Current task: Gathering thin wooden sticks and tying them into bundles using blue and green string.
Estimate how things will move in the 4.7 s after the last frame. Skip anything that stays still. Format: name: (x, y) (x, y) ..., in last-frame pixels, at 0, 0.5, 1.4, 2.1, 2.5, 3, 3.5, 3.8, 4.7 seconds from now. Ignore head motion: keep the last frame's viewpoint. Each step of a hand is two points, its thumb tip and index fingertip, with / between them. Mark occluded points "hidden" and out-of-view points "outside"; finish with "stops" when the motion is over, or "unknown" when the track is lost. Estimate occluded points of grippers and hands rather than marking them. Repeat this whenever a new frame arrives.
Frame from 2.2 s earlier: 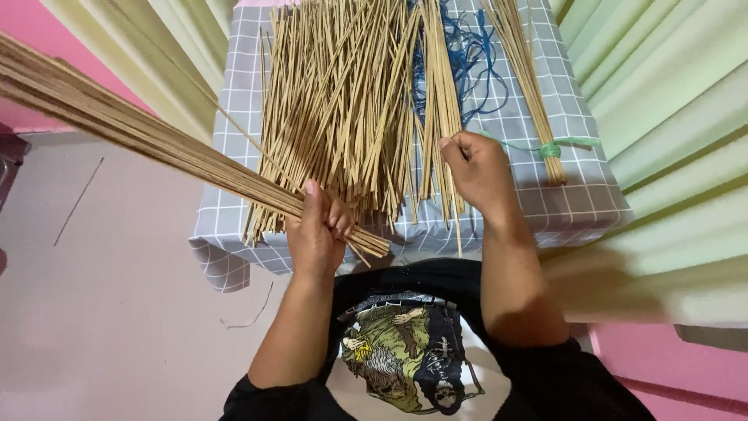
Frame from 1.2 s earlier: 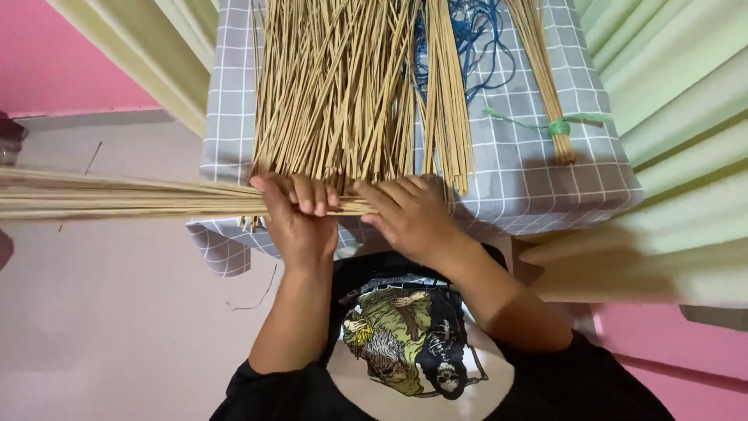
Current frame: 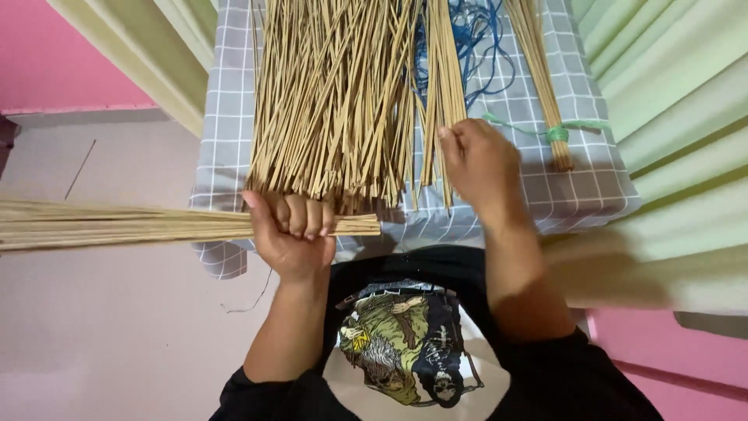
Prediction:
bundle of thin wooden sticks: (146, 226) (147, 200) (142, 157) (148, 241) (170, 199) (176, 81) (188, 163) (202, 172) (439, 37)
few loose wooden sticks: (448, 76) (439, 75) (423, 46) hidden hidden hidden hidden hidden hidden
left hand: (240, 197)/(275, 232) (271, 184)/(290, 223) (311, 172)/(313, 199) (289, 186)/(334, 209) (300, 182)/(329, 221) (390, 202)/(383, 229) (382, 213)/(378, 241) (347, 179)/(348, 220) (420, 212)/(400, 154)
right hand: (438, 140)/(448, 147) (445, 146)/(451, 151) (449, 160)/(445, 161) (387, 215)/(401, 183) (456, 189)/(433, 157) (383, 258)/(392, 254) (386, 258)/(390, 259) (378, 251)/(401, 242) (449, 178)/(459, 190)

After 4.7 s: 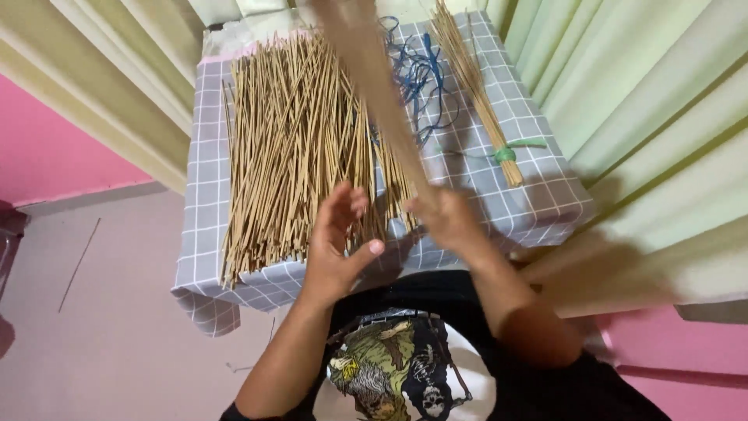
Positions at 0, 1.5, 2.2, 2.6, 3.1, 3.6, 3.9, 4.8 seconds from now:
bundle of thin wooden sticks: (376, 88) (163, 258) (153, 271) (183, 219) (200, 213) (189, 261) (173, 277) (145, 189)
piece of blue string: hidden hidden hidden hidden hidden hidden (437, 93) (541, 70)
left hand: (380, 243)/(357, 192) (264, 235)/(288, 269) (333, 314)/(328, 324) (330, 303)/(310, 269) (369, 274)/(361, 279) (312, 258)/(302, 260) (285, 266)/(279, 252) (235, 120)/(207, 146)
right hand: (409, 207)/(420, 216) (397, 215)/(365, 228) (367, 336)/(353, 341) (362, 327)/(373, 329) (371, 325)/(397, 325) (398, 139)/(411, 152) (449, 93)/(452, 98) (496, 13)/(492, 2)

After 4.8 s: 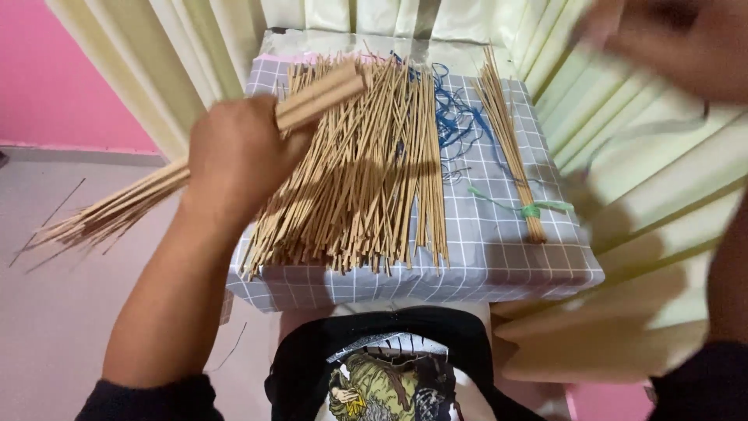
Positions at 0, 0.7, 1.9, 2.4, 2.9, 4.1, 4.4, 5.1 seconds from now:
bundle of thin wooden sticks: (205, 161) (263, 178) (319, 186) (323, 241) (276, 233) (273, 247) (293, 252) (299, 263)
piece of blue string: (608, 146) (409, 184) (400, 191) (440, 249) (388, 234) (379, 236) (414, 263) (417, 276)
left hand: (308, 120)/(272, 136) (419, 239)/(354, 188) (395, 183)/(408, 120) (427, 260)/(439, 215) (381, 225)/(384, 183) (372, 240)/(373, 201) (400, 275)/(415, 238) (404, 283)/(413, 243)
right hand: (580, 90)/(576, 81) (485, 134)/(472, 133) (471, 265)/(463, 266) unknown

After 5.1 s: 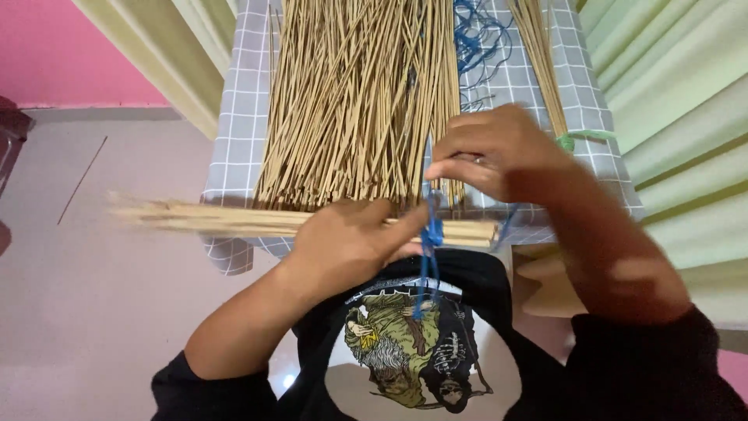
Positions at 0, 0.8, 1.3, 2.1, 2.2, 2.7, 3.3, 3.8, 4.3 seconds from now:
bundle of thin wooden sticks: (304, 223) (279, 223) (255, 202) (264, 193) (244, 192) (244, 213) (231, 202) (339, 79) (436, 70)
piece of blue string: (432, 232) (414, 197) (426, 193) (430, 202) (421, 189) (415, 204) (424, 224) (457, 214) (476, 210)
left hand: (418, 240)/(427, 196) (410, 222)/(369, 190) (416, 206)/(392, 183) (412, 214)/(392, 191) (395, 199)/(376, 181) (389, 218)/(376, 196) (395, 222)/(392, 205) (441, 222)/(443, 163) (468, 212)/(470, 203)
right hand: (433, 174)/(438, 173) (425, 208)/(413, 200) (482, 197)/(469, 195) (440, 155)/(434, 150) (419, 178)/(405, 181) (419, 180)/(402, 174) (418, 216)/(424, 213) (446, 202)/(449, 202) (479, 208)/(468, 204)

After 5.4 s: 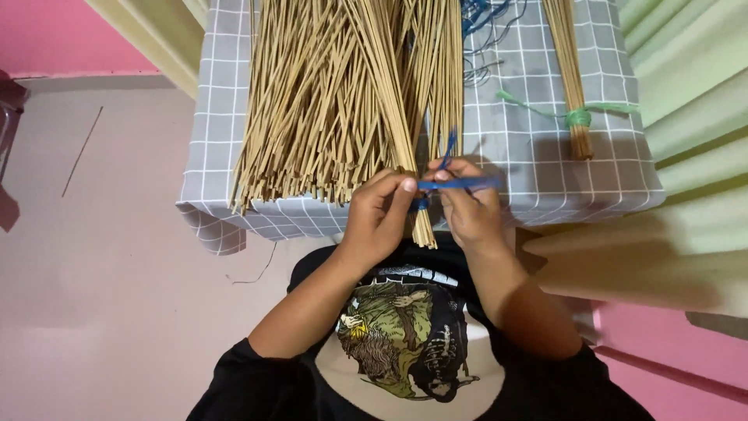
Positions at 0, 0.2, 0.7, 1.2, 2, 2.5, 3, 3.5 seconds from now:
bundle of thin wooden sticks: (383, 82) (386, 85) (400, 90) (414, 96) (411, 98) (426, 85) (424, 59) (387, 67)
piece of blue string: (423, 194) (424, 195) (422, 210) (430, 208) (430, 205) (442, 183) (458, 189) (445, 259)
left hand: (409, 181)/(424, 187) (420, 186)/(423, 193) (408, 190)/(416, 168) (419, 211)/(434, 187) (410, 193)/(421, 188) (400, 182)/(407, 180) (439, 213)/(440, 189) (446, 156)/(440, 163)
right hand: (438, 172)/(435, 160) (429, 184)/(420, 164) (426, 203)/(419, 200) (441, 200)/(434, 197) (444, 201)/(439, 196) (515, 173)/(522, 178) (462, 198)/(465, 163) (429, 275)/(443, 221)

